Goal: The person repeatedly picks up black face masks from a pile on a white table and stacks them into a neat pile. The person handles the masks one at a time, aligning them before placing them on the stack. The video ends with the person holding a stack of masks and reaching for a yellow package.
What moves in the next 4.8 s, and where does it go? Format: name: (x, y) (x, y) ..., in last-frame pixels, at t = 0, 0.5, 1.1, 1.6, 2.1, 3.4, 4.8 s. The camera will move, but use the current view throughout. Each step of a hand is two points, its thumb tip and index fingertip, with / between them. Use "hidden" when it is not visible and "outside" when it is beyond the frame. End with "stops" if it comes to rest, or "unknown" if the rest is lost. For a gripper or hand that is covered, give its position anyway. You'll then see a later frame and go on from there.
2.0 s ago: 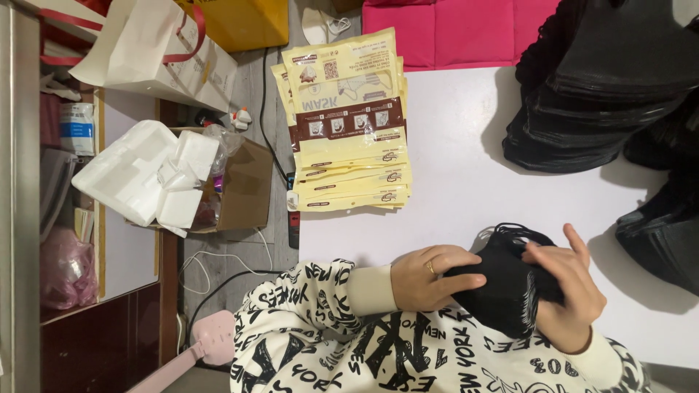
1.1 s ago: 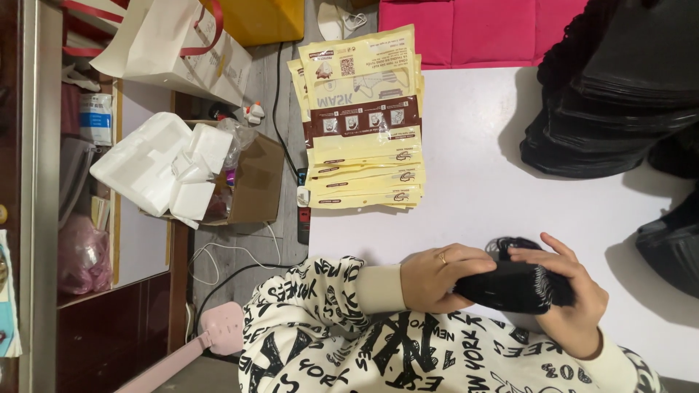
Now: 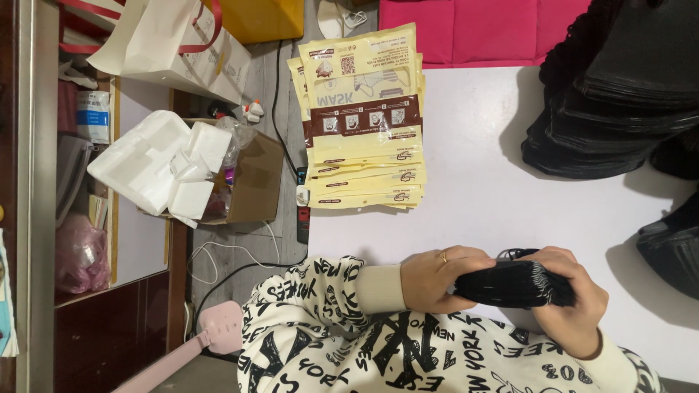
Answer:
stack of black face masks: (511, 283) (512, 284) (514, 285) (515, 285) (515, 284) (519, 268) (522, 261)
left hand: (476, 296)/(490, 262) (477, 296)/(490, 263) (478, 298)/(491, 263) (480, 297)/(492, 262) (480, 295)/(492, 261) (495, 287)/(485, 246) (482, 258)/(489, 237)
right hand: (521, 282)/(534, 267) (522, 284)/(537, 268) (523, 285)/(538, 269) (525, 283)/(542, 267) (528, 283)/(542, 267) (544, 255)/(543, 247) (592, 253)/(596, 244)

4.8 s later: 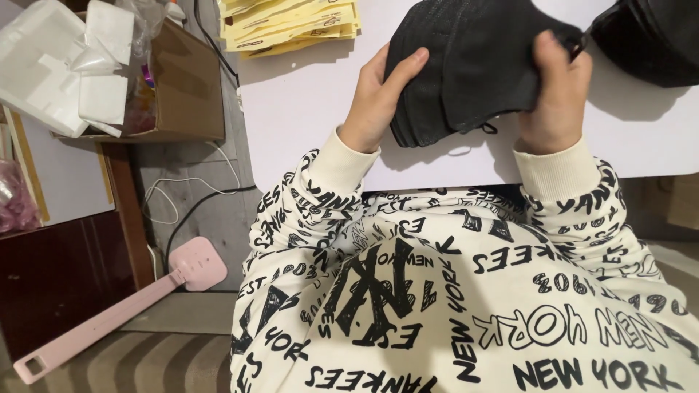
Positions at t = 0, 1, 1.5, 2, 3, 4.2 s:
stack of black face masks: (470, 68) (470, 58) (469, 60) (445, 71) (469, 71) (494, 87)
left hand: (422, 53)/(429, 37) (402, 44)/(414, 33) (412, 47)/(418, 30) (413, 51)/(419, 29) (444, 98)/(448, 53) (459, 127)/(460, 73)
right hand: (541, 42)/(546, 39) (580, 29)/(547, 15) (537, 54)/(542, 74) (479, 106)/(475, 80) (496, 77)/(517, 33) (458, 74)/(478, 69)

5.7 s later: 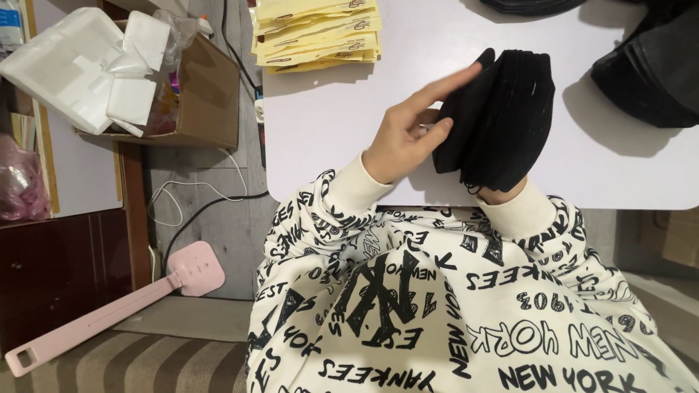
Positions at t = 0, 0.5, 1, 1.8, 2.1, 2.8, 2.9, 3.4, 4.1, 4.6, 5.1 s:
stack of black face masks: (500, 120) (500, 119) (498, 118) (496, 116) (494, 116) (492, 115) (492, 115) (492, 115) (493, 116) (488, 115) (485, 114)
left hand: (454, 113)/(478, 78) (467, 138)/(470, 115) (458, 130)/(453, 125) (456, 115)/(467, 74) (459, 131)/(465, 109) (457, 120)/(453, 83) (447, 115)/(469, 90) (456, 124)/(462, 96) (455, 118)/(466, 76) (462, 128)/(464, 106) (463, 133)/(460, 104)
right hand: (505, 140)/(515, 135) (503, 149)/(513, 143) (503, 156)/(513, 151) (504, 169)/(513, 162) (506, 169)/(515, 162) (505, 167)/(514, 160) (504, 167)/(514, 159) (508, 167)/(517, 158) stops

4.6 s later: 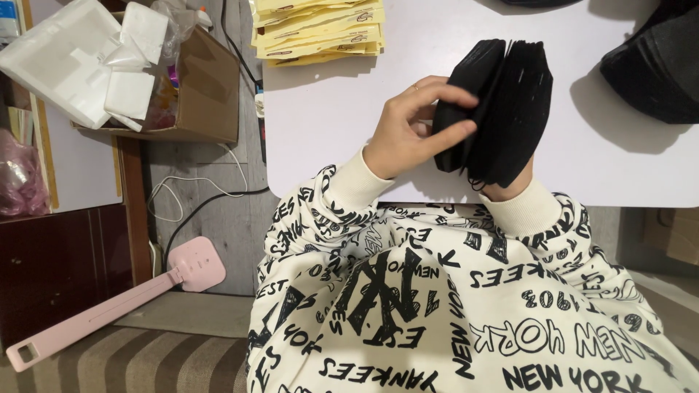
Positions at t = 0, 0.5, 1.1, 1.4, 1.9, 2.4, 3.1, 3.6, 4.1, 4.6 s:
left hand: (470, 125)/(472, 102) (471, 131)/(469, 101) (473, 134)/(464, 103) (468, 127)/(464, 100) (474, 133)/(468, 111) (459, 115)/(479, 75) (476, 140)/(470, 112) (475, 139)/(466, 116) (464, 121)/(479, 78) (479, 142)/(463, 114)

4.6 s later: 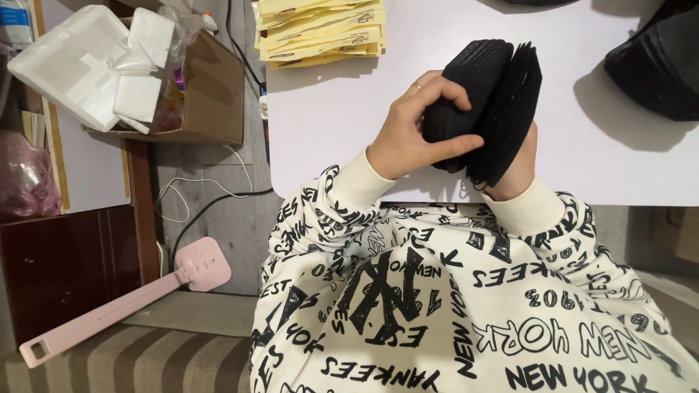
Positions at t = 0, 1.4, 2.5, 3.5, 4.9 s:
left hand: (479, 139)/(463, 112) (481, 143)/(470, 107) (471, 124)/(480, 75) (476, 132)/(477, 103) (471, 128)/(484, 90)
right hand: (521, 160)/(529, 142) (533, 159)/(540, 138) (534, 157)/(542, 134) (493, 108)/(498, 86) (505, 128)/(549, 82)

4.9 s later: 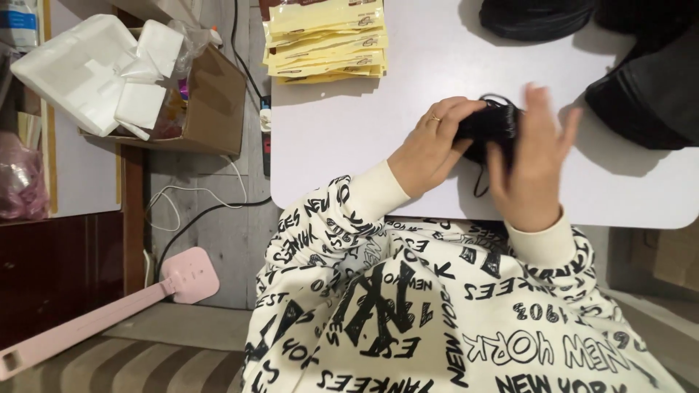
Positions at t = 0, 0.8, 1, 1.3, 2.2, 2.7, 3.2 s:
stack of black face masks: (489, 127) (515, 171) (505, 196) (545, 186) (489, 205) (506, 186) (517, 182)
yellow mask package: (324, 12) (324, 12) (324, 12) outside (448, 92) (449, 78) (455, 86)
left hand: (466, 142)/(479, 107) (473, 168)/(497, 146) (449, 177)/(483, 128) (321, 27)/(315, 13) (470, 146)/(482, 123) (431, 142)/(456, 119) (450, 155)/(469, 138)
right hand: (498, 142)/(539, 101) (498, 185)/(532, 108) (506, 208)/(503, 166) (537, 194)/(547, 160) (493, 215)/(488, 163) (515, 184)/(529, 150) (518, 173)/(537, 147)

